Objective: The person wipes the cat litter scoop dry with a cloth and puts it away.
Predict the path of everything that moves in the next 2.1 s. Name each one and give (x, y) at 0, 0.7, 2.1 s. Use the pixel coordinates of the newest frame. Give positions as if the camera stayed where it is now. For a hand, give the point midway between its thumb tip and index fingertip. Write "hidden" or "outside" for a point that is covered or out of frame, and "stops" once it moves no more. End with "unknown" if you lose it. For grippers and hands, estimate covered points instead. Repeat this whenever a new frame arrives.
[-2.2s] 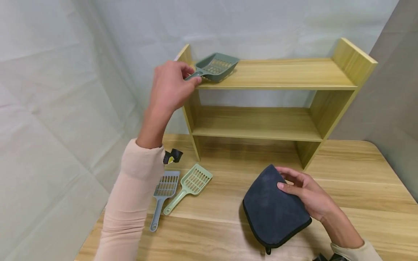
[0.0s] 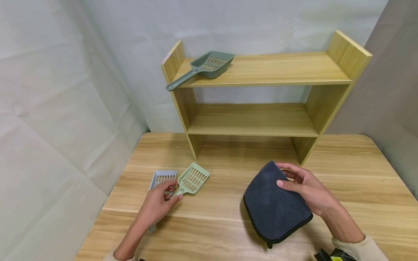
light green litter scoop: (190, 182) (190, 183) (229, 165)
left hand: (171, 190) (173, 195) (207, 172)

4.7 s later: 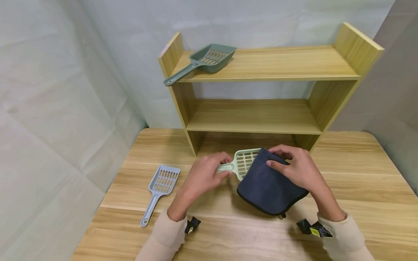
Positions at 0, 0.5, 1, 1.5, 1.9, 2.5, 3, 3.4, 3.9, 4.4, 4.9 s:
light green litter scoop: (242, 165) (239, 168) (240, 172) (243, 166) (241, 167) (242, 172) (243, 168) (240, 166) (242, 171) (239, 164) (229, 156)
dark navy cloth: (271, 184) (272, 187) (263, 192) (266, 188) (268, 187) (261, 194) (267, 189) (269, 187) (261, 192) (268, 185) (280, 177)
left hand: (225, 169) (222, 171) (231, 176) (226, 172) (224, 171) (233, 176) (226, 172) (223, 171) (232, 174) (221, 169) (210, 162)
right hand: (260, 158) (260, 160) (248, 165) (258, 161) (258, 161) (248, 168) (258, 163) (260, 162) (249, 167) (261, 160) (275, 151)

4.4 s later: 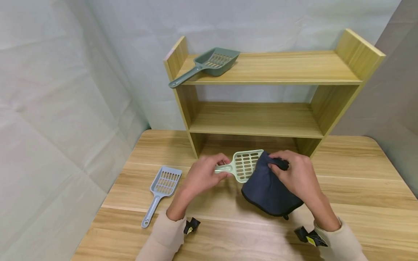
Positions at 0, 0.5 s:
light green litter scoop: (241, 166) (231, 158)
dark navy cloth: (270, 187) (282, 179)
left hand: (223, 171) (212, 163)
right hand: (263, 162) (277, 154)

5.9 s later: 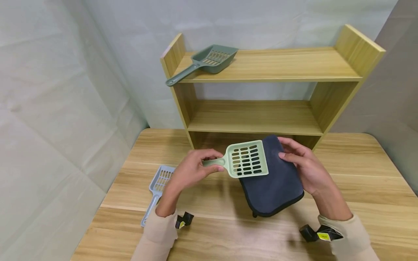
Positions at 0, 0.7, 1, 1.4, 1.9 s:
light green litter scoop: (238, 160) (235, 167) (238, 174) (244, 176) (239, 175)
dark navy cloth: (272, 179) (275, 175) (272, 178) (266, 185) (272, 182)
left hand: (218, 166) (214, 170) (216, 174) (223, 176) (218, 174)
right hand: (269, 148) (266, 149) (262, 154) (256, 159) (261, 158)

